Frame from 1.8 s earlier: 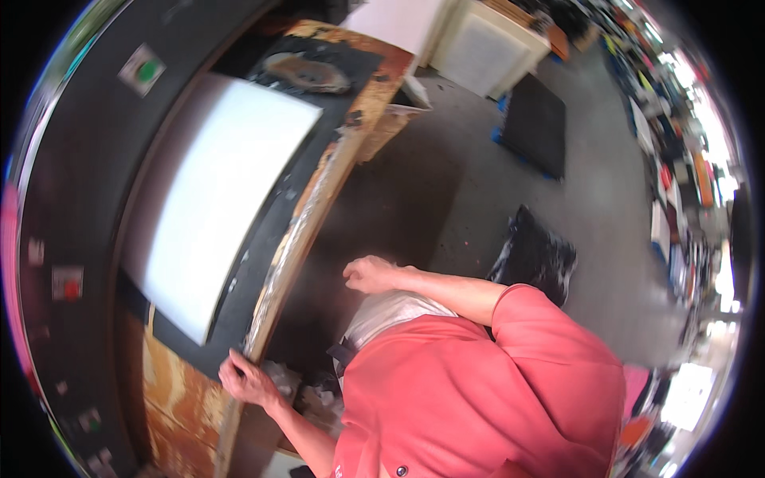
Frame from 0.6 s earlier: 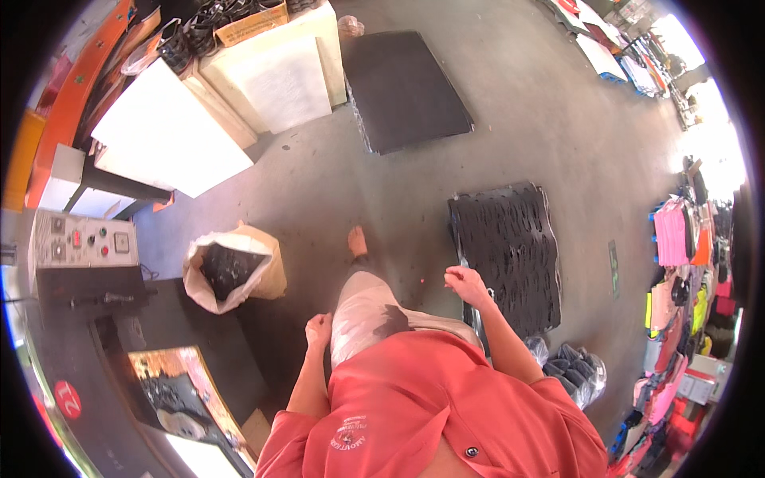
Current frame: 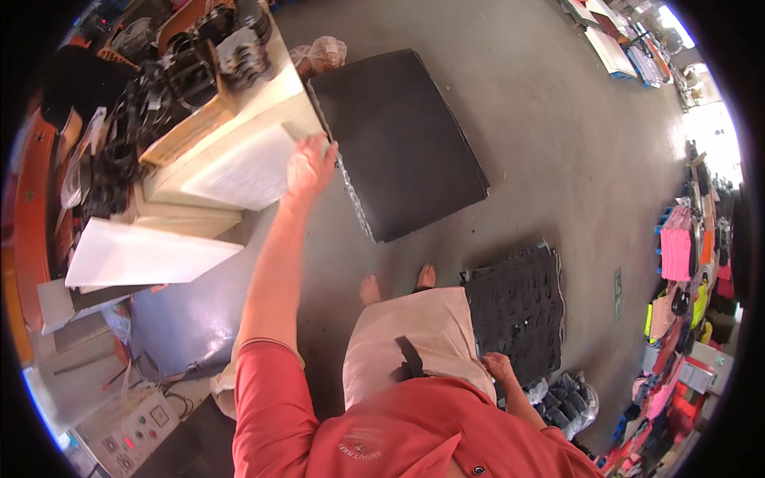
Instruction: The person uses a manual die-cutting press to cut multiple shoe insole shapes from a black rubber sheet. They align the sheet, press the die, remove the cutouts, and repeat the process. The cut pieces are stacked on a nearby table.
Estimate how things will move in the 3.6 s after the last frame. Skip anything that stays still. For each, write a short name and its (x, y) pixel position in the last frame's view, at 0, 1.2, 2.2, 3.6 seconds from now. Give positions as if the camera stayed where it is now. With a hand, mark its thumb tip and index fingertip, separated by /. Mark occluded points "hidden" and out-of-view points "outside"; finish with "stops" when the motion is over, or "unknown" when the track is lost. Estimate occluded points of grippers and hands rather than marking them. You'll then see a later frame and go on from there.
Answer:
black rubber sheet: (400, 141) (385, 135) (389, 137) (497, 229)
left hand: (332, 147)/(322, 138) (280, 97)/(276, 98) (283, 86)/(277, 77) (408, 327)/(405, 324)
right hand: (484, 357)/(482, 359) (367, 81)/(373, 66) (385, 118)/(388, 120) (595, 155)/(567, 167)

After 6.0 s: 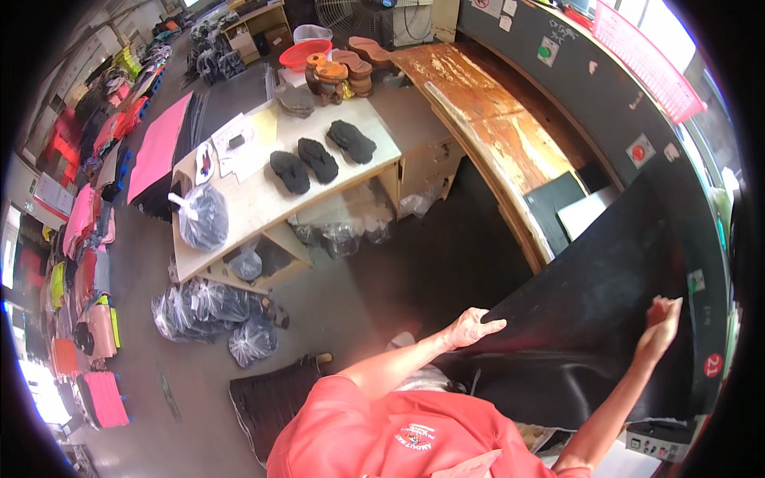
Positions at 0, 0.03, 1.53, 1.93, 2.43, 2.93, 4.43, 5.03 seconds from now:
black rubber sheet: (592, 317) (590, 314) (592, 299) (583, 300) (598, 290) (602, 292) (605, 300) (613, 271)
metal sole-shaped cutting die: hidden hidden hidden hidden hidden hidden (653, 389) (635, 318)
left hand: (505, 331)/(508, 330) (502, 322)/(505, 322) (568, 264)/(578, 237) (593, 248)/(598, 226) (598, 247)/(603, 225) (589, 242)/(592, 218) (572, 220)/(579, 197) (588, 250)/(590, 217)
right hand: (685, 318)/(679, 312) (666, 316)/(659, 312) (607, 362)/(621, 363) (617, 330)/(631, 327) (628, 311)/(639, 306) (627, 321)/(637, 315) (633, 398)/(645, 399) (607, 337)/(630, 326)

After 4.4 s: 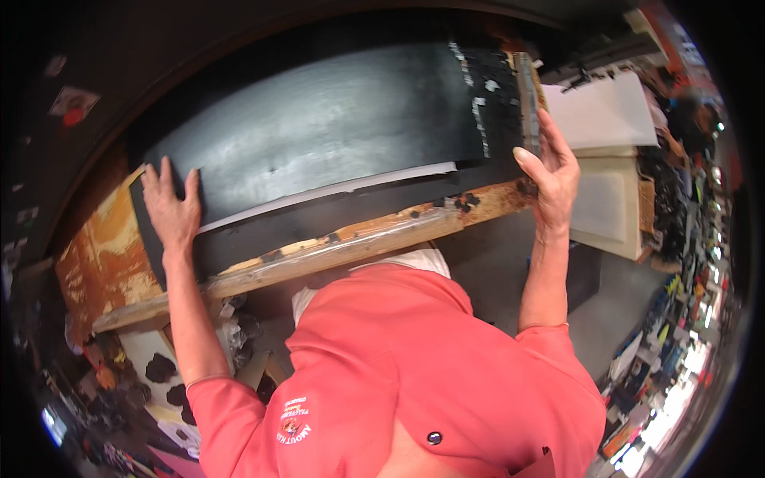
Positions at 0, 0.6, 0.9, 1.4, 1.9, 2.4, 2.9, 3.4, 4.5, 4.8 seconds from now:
black rubber sheet: (317, 125) (262, 128) (253, 129) (249, 128) (301, 131) (308, 132) (312, 132) (308, 127) (298, 143) (289, 142)
white cutting board: (335, 189) (335, 189) (335, 189) (335, 189) (335, 189) (305, 196) (310, 192) (303, 193) (296, 194) (291, 189)
metal sole-shaped cutting die: (528, 108) (351, 98) (355, 98) (160, 162) (182, 167) stops
left hand: (191, 174)/(163, 158) (228, 162)/(185, 150) (205, 181)/(175, 162) (185, 199)/(164, 176) (185, 193)/(161, 181) (183, 197)/(162, 189) (182, 192)/(160, 190) (166, 211)/(161, 209) (176, 247)/(205, 217) (160, 251)/(202, 212)
right hand: (513, 151)/(534, 110) (376, 148)/(376, 100) (382, 146)/(381, 98) (220, 189)/(209, 144) (476, 108)/(503, 110) (468, 117)/(496, 107) (448, 139)/(479, 126) (451, 132)/(470, 117) (483, 166)/(483, 162) (281, 251)/(272, 223)

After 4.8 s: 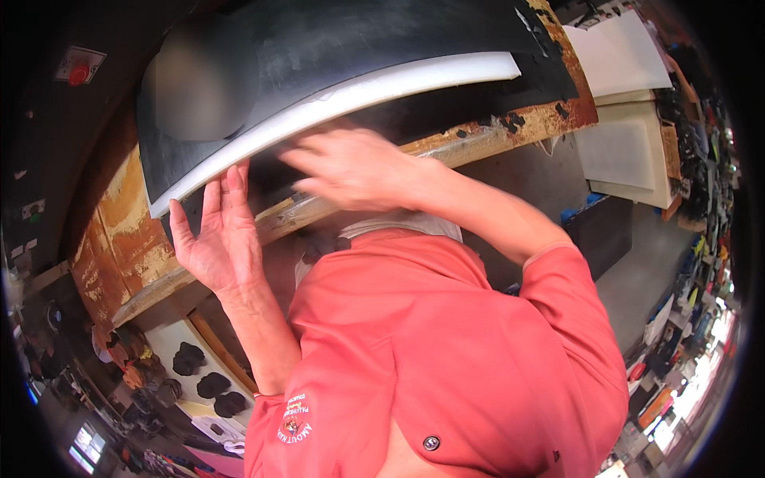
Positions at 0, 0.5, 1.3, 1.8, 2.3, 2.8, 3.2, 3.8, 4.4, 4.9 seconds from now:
black rubber sheet: (317, 54) (321, 43) (349, 46) (368, 32) (351, 54) (352, 59) (353, 58) (354, 64) (373, 55) (331, 54)
white cutting board: (323, 105) (324, 99) (323, 125) (325, 141) (325, 150) (327, 156) (322, 158) (322, 161) (337, 146) (335, 106)
pile of black rubber scraps: (538, 30) (538, 30) (538, 30) (538, 30) (536, 17) (541, 13) (543, 13) (546, 15) (541, 23) (541, 23)
left hand: (172, 202)/(219, 159) (160, 206)/(204, 158) (148, 213)/(190, 173) (154, 216)/(197, 178) (160, 215)/(201, 181) (163, 213)/(207, 187) (162, 210)/(207, 189) (165, 209)/(209, 190) (163, 200)/(222, 180) (149, 223)/(223, 160)
right hand: (313, 187)/(300, 160) (432, 97)/(414, 83) (448, 61)/(436, 41) (468, 73)/(477, 18) (475, 24)/(471, 4) (468, 7)/outside (471, 2)/outside (496, 31)/(500, 12) (531, 47)/(525, 42) (413, 94)/(409, 81)

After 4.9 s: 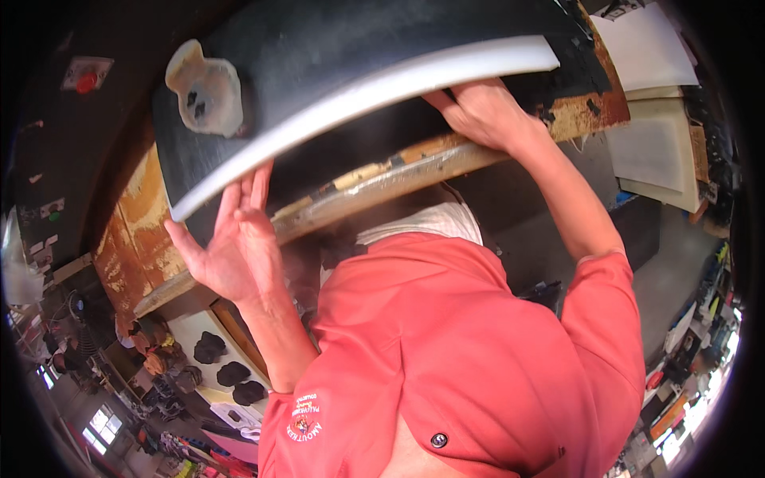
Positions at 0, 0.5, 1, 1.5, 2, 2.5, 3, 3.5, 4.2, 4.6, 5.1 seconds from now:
black rubber sheet: (341, 48) (329, 31) (329, 55) (344, 43) (333, 34) (375, 18) (389, 21) (387, 35) (384, 46) (375, 61) (368, 73)
white cutting board: (353, 102) (347, 100) (368, 114) (382, 93) (379, 88) (416, 81) (431, 98) (434, 112) (428, 118) (409, 130) (401, 148)
left hand: (164, 225)/(239, 159) (162, 224)/(248, 151) (191, 203)/(268, 154) (194, 194)/(267, 130) (189, 194)/(247, 135) (297, 185)/(281, 153) (223, 165)/(203, 141) (208, 185)/(199, 171) (183, 211)/(176, 210) (235, 175)/(210, 154) (207, 190)/(192, 168)
right hand: (436, 87)/(432, 73) (361, 59)/(362, 56) (467, 73)/(462, 65) (281, 190)/(283, 170) (345, 159)/(341, 124) (369, 58)/(347, 62) (384, 70)/(363, 72) (386, 77)/(367, 84) (378, 88)/(362, 90) (359, 95)/(346, 96) (317, 117)/(305, 134)

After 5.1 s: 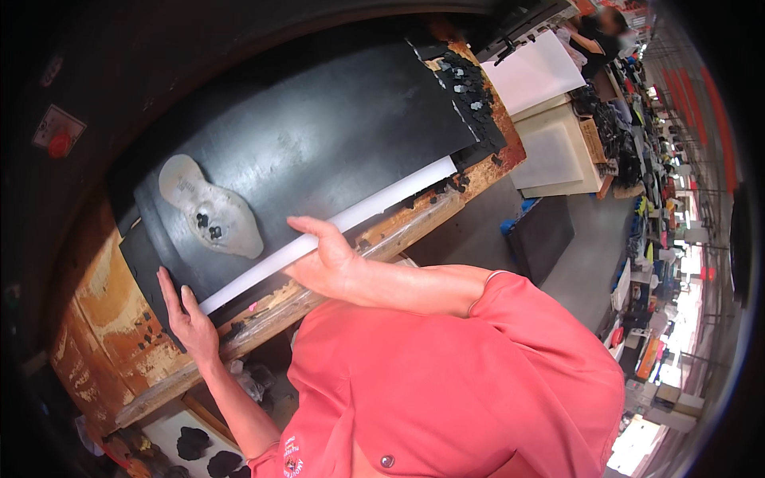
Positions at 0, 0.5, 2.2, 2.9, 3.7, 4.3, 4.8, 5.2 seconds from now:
black rubber sheet: (311, 161) (310, 155) (332, 117) stops
white cutting board: (341, 223) (310, 238) (336, 219) stops
pile of black rubber scraps: (466, 86) (466, 86) (466, 86) (448, 67) (458, 107) (479, 99) (497, 126) (497, 126)
left hand: (182, 289)/(162, 266) (183, 276)/(159, 259) (239, 245)/(208, 220) (440, 64)/(424, 45) (473, 70)/(467, 65) (516, 73)/(510, 75) (460, 69)/(448, 57) (504, 79)/(494, 77)
right hand: (291, 214)/(273, 227) (348, 240)/(339, 217) (403, 151)/(404, 127) (432, 100)/(433, 83) (426, 134)/(430, 101) (490, 115)/(485, 105) (455, 130)/(448, 104) (484, 116)/(480, 111)

